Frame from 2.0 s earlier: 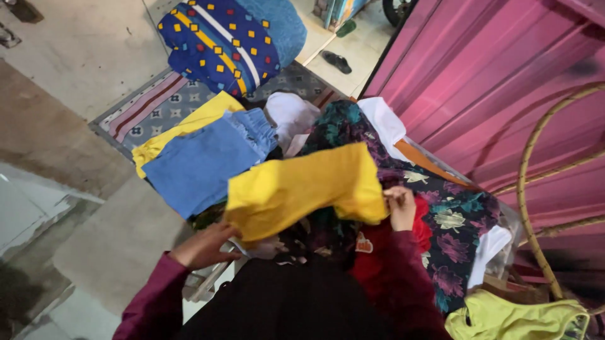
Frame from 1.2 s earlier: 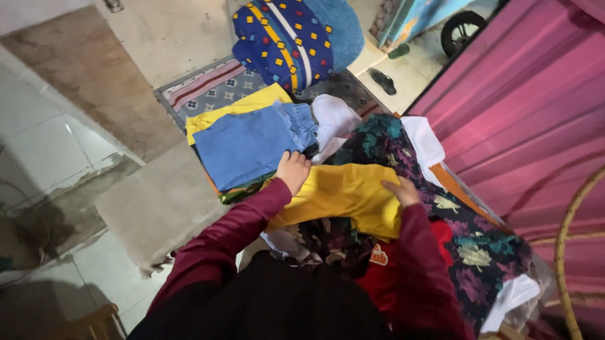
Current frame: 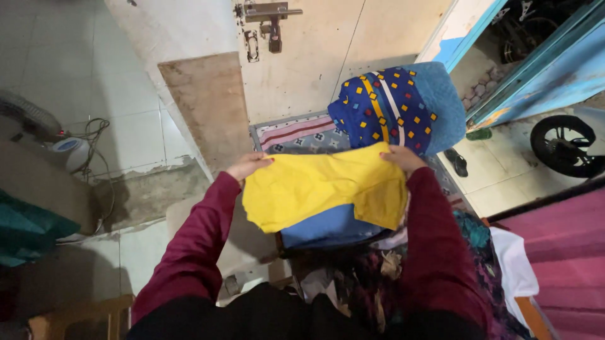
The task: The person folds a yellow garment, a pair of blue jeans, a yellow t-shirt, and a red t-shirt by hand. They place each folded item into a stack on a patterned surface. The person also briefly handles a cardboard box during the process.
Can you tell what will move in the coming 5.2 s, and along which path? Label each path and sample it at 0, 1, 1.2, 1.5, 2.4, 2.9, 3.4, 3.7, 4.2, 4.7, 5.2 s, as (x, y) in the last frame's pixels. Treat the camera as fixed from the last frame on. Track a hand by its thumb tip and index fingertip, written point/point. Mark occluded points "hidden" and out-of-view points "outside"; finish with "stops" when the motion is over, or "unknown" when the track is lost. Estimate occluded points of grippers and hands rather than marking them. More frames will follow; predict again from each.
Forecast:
bright yellow t-shirt: (326, 181) (316, 187) (316, 184) (320, 182) (320, 184) (343, 180) (326, 190) stops
left hand: (272, 162)/(272, 163) (274, 173)/(275, 175) (273, 168)/(275, 169) (278, 167)/(278, 168) (279, 168)/(280, 169) (295, 136)/(295, 141) (276, 170)/(276, 171) (275, 165)/(272, 166) (281, 174)/(286, 170) (283, 176)/(286, 178) (292, 171)/(292, 175)
right hand: (379, 155)/(374, 152) (363, 163)/(368, 169) (362, 161)/(369, 169) (363, 160)/(375, 165) (278, 233)/(275, 213) (327, 209)/(322, 193) (279, 257)/(279, 238) (283, 257)/(282, 239) (280, 262)/(280, 243) (284, 260)/(281, 243) (287, 262)/(283, 245)

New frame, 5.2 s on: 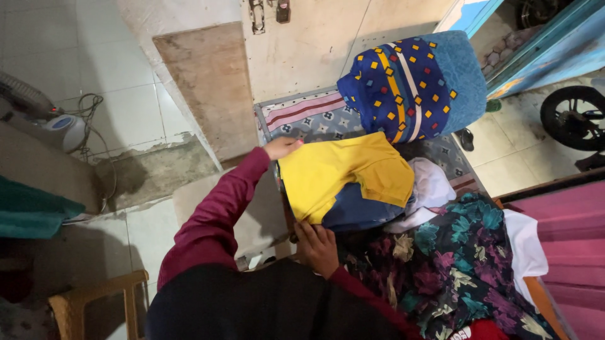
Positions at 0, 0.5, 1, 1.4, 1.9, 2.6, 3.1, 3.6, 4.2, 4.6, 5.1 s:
bright yellow t-shirt: (338, 166) (336, 170) (349, 166) (355, 162) (353, 163) (355, 164) (353, 171) (341, 156) (346, 160) (360, 168) (354, 183)
red Burger King t-shirt: (480, 331) (480, 331) (480, 331) (480, 331) (480, 331) (480, 331) (480, 331) (480, 331) (480, 331) (480, 331) outside
left hand: (303, 143)/(302, 147) (356, 146)/(348, 142) (372, 133)/(366, 130) (378, 127)/(374, 127) (371, 131)/(368, 131) (375, 130)/(375, 131) (378, 160)/(384, 137) (371, 195)/(391, 174) (329, 188)/(339, 163) (359, 218)/(375, 190) outside
right hand: (301, 240)/(297, 223) (350, 223)/(349, 211) (391, 196)/(390, 184) (386, 198)/(385, 189) (384, 198)/(384, 188) (387, 203)/(386, 191) (388, 211)/(391, 199) (395, 204)/(395, 190) (383, 197)/(394, 180) outside outside

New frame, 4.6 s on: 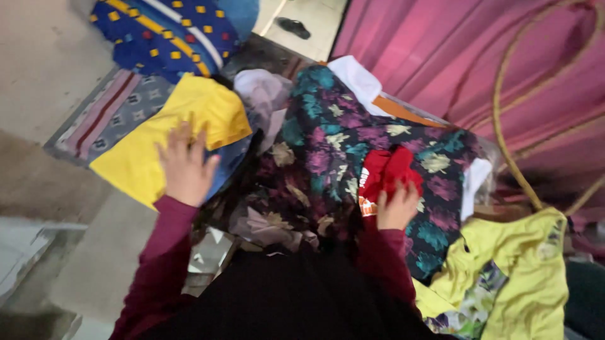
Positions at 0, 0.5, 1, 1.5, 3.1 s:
bright yellow t-shirt: (175, 123) (184, 139) stops
red Burger King t-shirt: (388, 178) (386, 203) (379, 198) (370, 202) (533, 75)
pale yellow-green top: (506, 274) (538, 284) (493, 280) (544, 294) outside
left hand: (222, 161)/(207, 129) (372, 237)/(385, 218) (386, 236)/(394, 228) (364, 170)/(360, 162) (423, 76)/(418, 69)
right hand: (380, 188)/(394, 177) (441, 238)/(468, 234) (417, 259)/(425, 249) (583, 304)/(603, 309) outside

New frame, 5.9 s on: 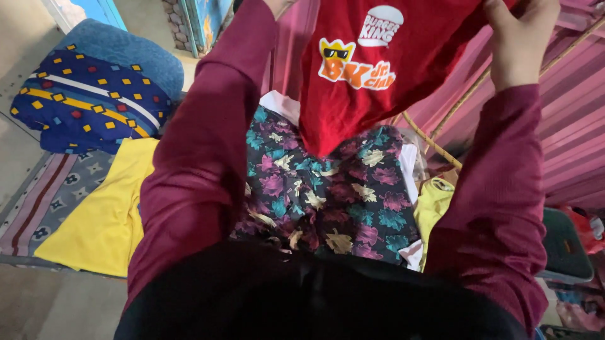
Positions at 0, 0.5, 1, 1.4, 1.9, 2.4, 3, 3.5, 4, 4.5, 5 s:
red Burger King t-shirt: (378, 61) (374, 93) (387, 57) (320, 182) (320, 188) (318, 187) (318, 177) (322, 175) (323, 177) (324, 176) (326, 185)
right hand: (492, 1)/outside (502, 12)/outside (493, 32)/(516, 20) (336, 252)/(337, 249) (294, 230)/(294, 216) (361, 164)/(366, 158) (368, 148)/(375, 140) (392, 147)/(391, 137) (388, 144)/(390, 143) (306, 210)/(313, 206) (303, 218)/(312, 202)

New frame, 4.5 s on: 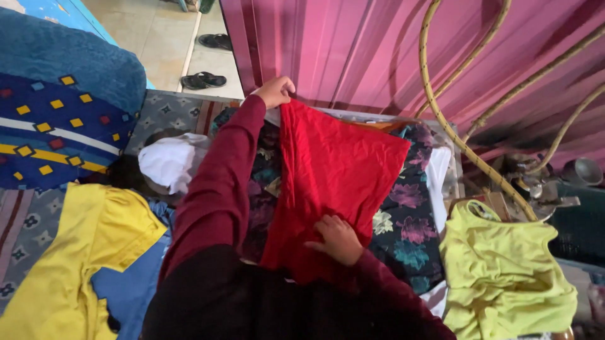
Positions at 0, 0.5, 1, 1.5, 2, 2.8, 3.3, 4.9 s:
red Burger King t-shirt: (331, 189) (335, 195) (348, 216) (345, 222) (337, 213) (322, 208) (323, 203) (442, 170)
left hand: (289, 99)/(292, 91) (293, 95)/(299, 89) (334, 112)/(345, 102) (352, 124)/(359, 122) (329, 171)/(328, 164) (217, 248)/(208, 230) (249, 281)/(255, 272) (342, 304)/(375, 287)
right hand: (311, 238)/(320, 230) (307, 248)/(318, 228) (313, 296)/(317, 272) (311, 302)/(319, 282) (313, 283)/(310, 277) (309, 300)/(308, 280) (354, 315)/(359, 308) outside

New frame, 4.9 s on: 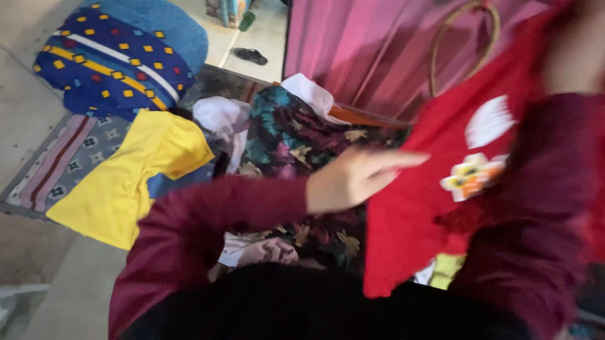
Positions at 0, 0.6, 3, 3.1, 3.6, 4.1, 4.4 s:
red Burger King t-shirt: (454, 170) (333, 190) (362, 181) (350, 177) (361, 146) stops
flat piece of cardboard box: hidden hidden hidden (476, 230) (304, 191) stops
left hand: (393, 177)/(421, 159) (261, 222)/(262, 203) (311, 231)/(318, 209) (293, 213)/(297, 191) (259, 190)/(249, 184) (256, 184)/(247, 177) (253, 192)/(246, 185)
right hand: (534, 3)/(516, 8) (327, 158)/(331, 143) unknown

